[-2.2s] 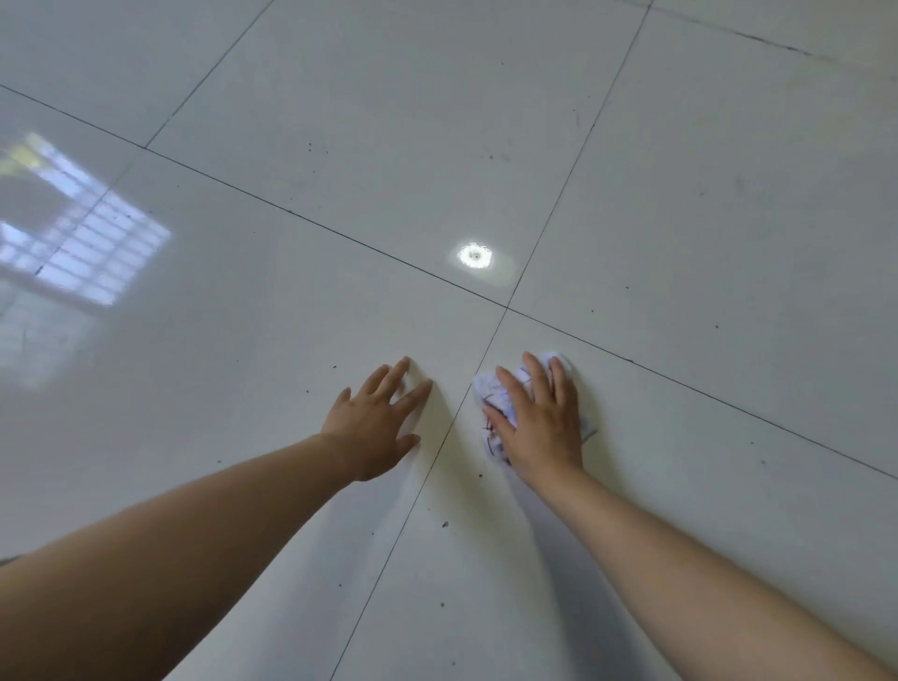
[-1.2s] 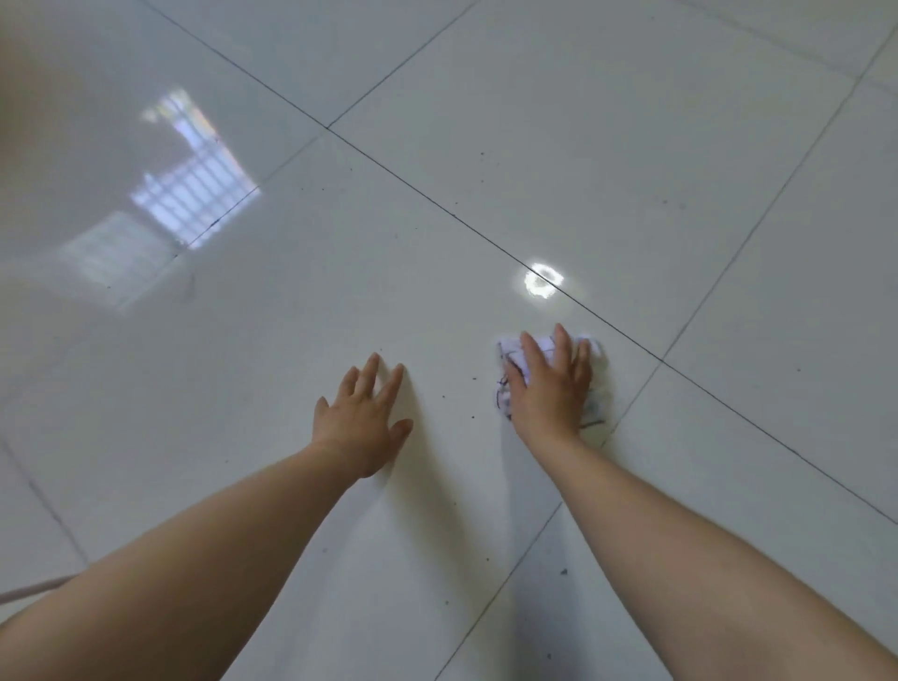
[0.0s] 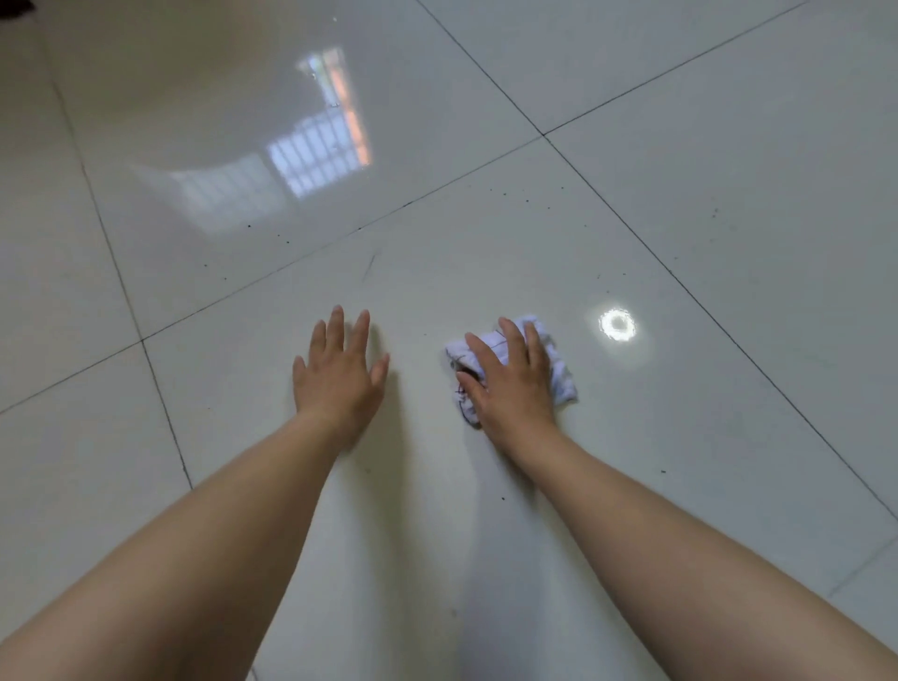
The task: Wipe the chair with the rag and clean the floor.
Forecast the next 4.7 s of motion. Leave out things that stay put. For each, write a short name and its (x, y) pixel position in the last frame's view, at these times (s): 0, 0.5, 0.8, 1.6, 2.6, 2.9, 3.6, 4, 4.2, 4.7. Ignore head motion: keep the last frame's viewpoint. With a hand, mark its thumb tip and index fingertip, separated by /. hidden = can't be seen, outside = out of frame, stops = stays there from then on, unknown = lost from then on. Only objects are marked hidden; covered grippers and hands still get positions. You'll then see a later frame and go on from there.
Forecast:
white checked rag: (508, 364) (409, 244) (364, 200) (386, 188) (328, 100) (333, 122) (341, 124) (307, 75) (311, 89) (367, 112)
left hand: (381, 351)/(359, 306) (313, 249)/(290, 223) (311, 251)/(293, 225) (275, 163)/(260, 138) (279, 149)/(258, 132) (279, 148)/(259, 132) (283, 112)/(261, 89) (266, 108)/(247, 91) stops
right hand: (461, 367)/(469, 332) (367, 243)/(381, 226) (323, 200)/(333, 193) (356, 201)/(355, 188) (296, 105)/(297, 91) (302, 134)/(305, 126) (305, 127)/(308, 108) (273, 72)/(279, 66) (284, 99)/(286, 96) (336, 119)/(338, 110)

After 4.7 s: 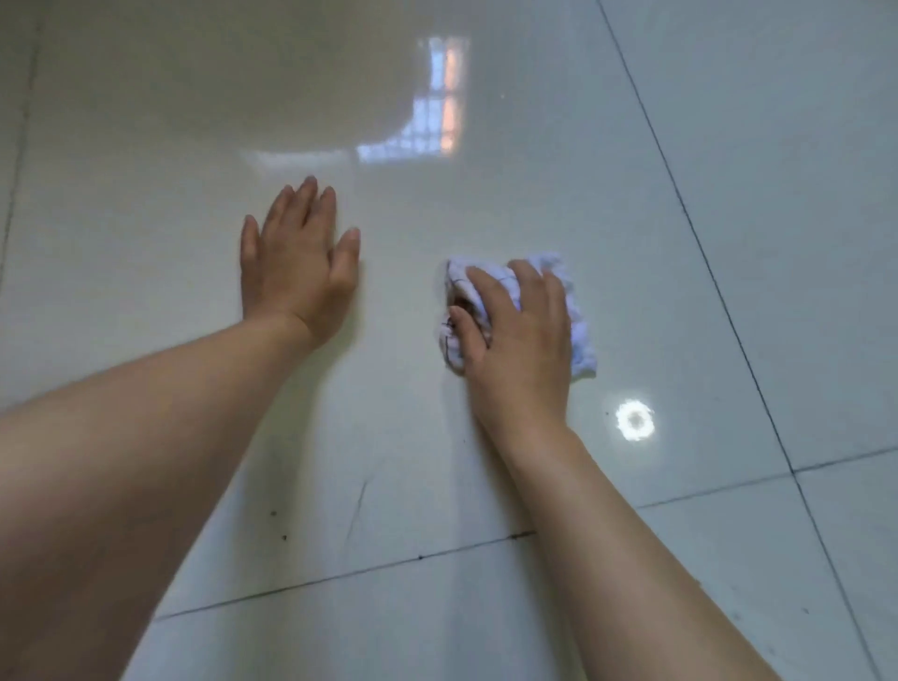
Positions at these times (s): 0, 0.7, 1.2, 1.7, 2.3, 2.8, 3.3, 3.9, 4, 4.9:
white checked rag: (515, 309) (644, 440) (809, 575) (797, 537) (643, 259) (562, 162) (550, 209) (558, 108) (537, 101) (629, 279)
left hand: (348, 230)/(326, 184) (529, 310)/(511, 253) (665, 392)/(659, 332) (686, 424)/(689, 359) (474, 241)/(452, 186) (481, 238)/(450, 186) (476, 230)/(450, 184) (438, 160)/(420, 119) (440, 155)/(420, 120) (439, 168)/(429, 122)
right hand: (458, 307)/(466, 278) (592, 437)/(588, 399) (755, 551)/(753, 508) (743, 523)/(731, 477) (592, 238)/(601, 215) (511, 150)/(518, 127) (498, 206)/(503, 193) (519, 87)/(522, 83) (493, 85)/(497, 84) (575, 268)/(580, 250)

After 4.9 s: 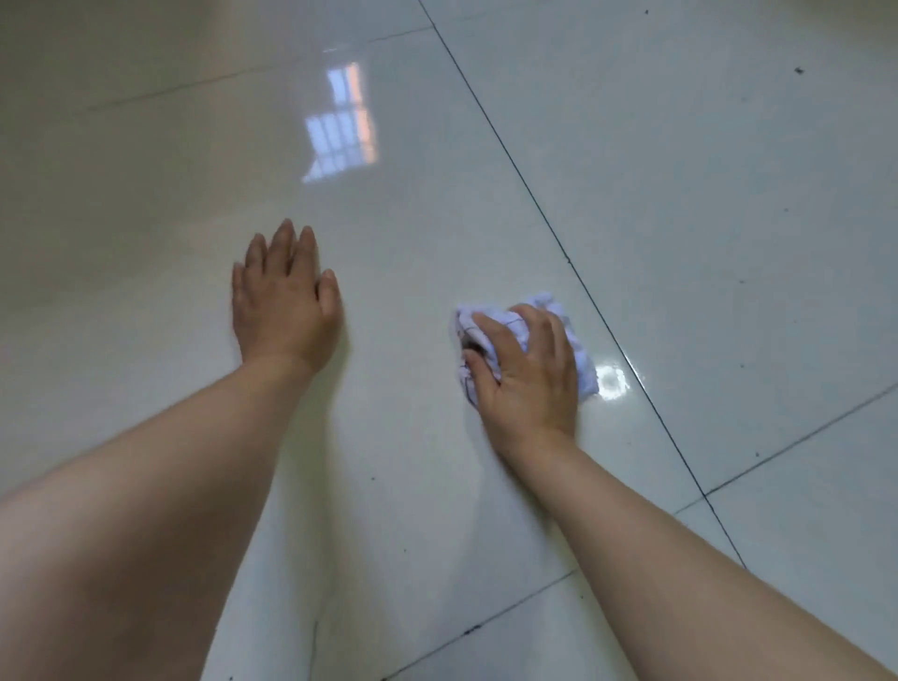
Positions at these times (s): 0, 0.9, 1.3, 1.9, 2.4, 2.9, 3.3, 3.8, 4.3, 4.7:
white checked rag: (523, 345) (688, 424) (719, 558) (711, 534) (700, 536) (709, 539) (716, 541) (709, 615) outside outside
left hand: (323, 272)/(303, 226) (452, 404)/(422, 353) (495, 424)/(477, 371) (585, 479)/(549, 412) (584, 479)/(550, 417) (576, 481)/(548, 420) (585, 482)/(557, 414) (576, 529)/(558, 450) outside outside
right hand: (471, 347)/(476, 322) (649, 403)/(641, 376) (658, 541)/(651, 502) (654, 530)/(652, 492) (649, 524)/(640, 486) (654, 527)/(648, 488) (659, 521)/(652, 487) (652, 611)/(637, 562) outside outside

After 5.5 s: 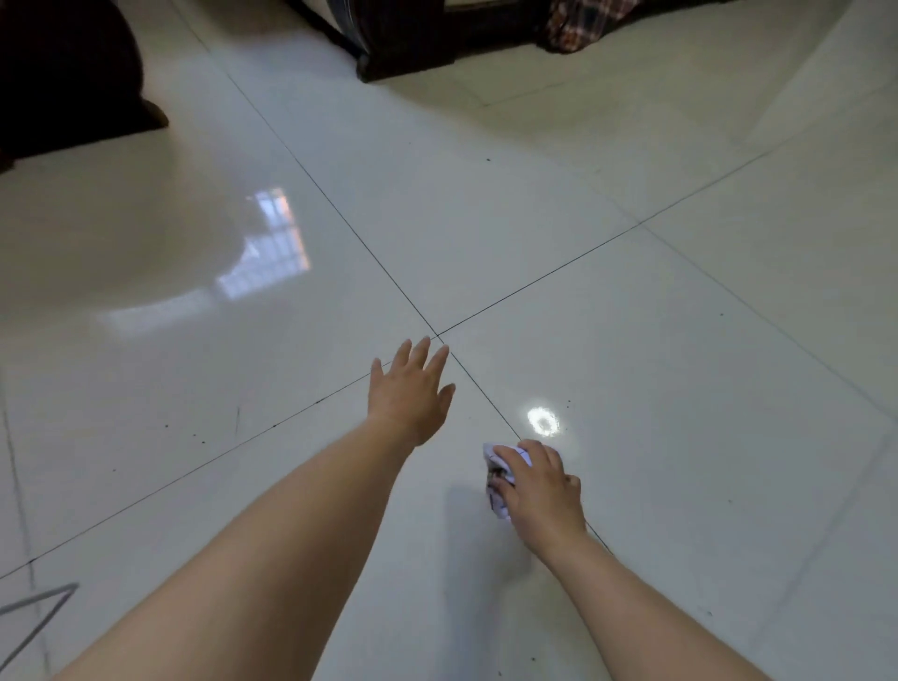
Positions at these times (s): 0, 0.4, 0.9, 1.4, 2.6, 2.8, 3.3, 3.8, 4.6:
white checked rag: (514, 475) (557, 401) hidden hidden hidden hidden hidden hidden hidden
left hand: (451, 378)/(441, 338) (515, 291)/(503, 247) unknown
right hand: (503, 469)/(492, 444) (557, 412)/(534, 370) unknown

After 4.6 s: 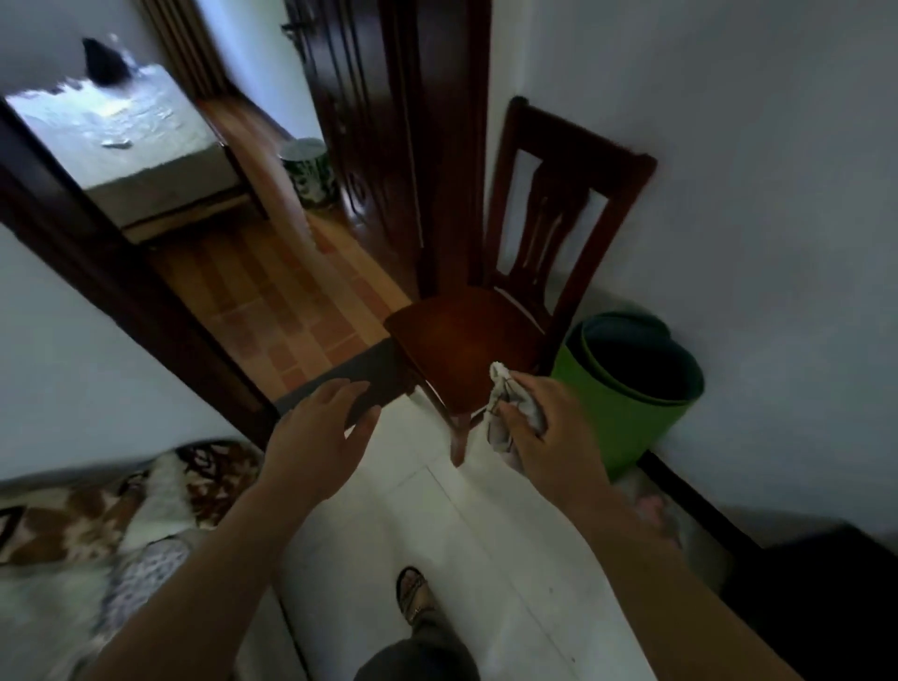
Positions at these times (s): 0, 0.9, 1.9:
white checked rag: (512, 413) (436, 233) (483, 226)
left hand: (375, 407)/(364, 383) (336, 235)/(331, 234) (448, 168)/(458, 168)
right hand: (503, 403)/(500, 385) (430, 227)/(430, 216) (485, 222)/(493, 217)

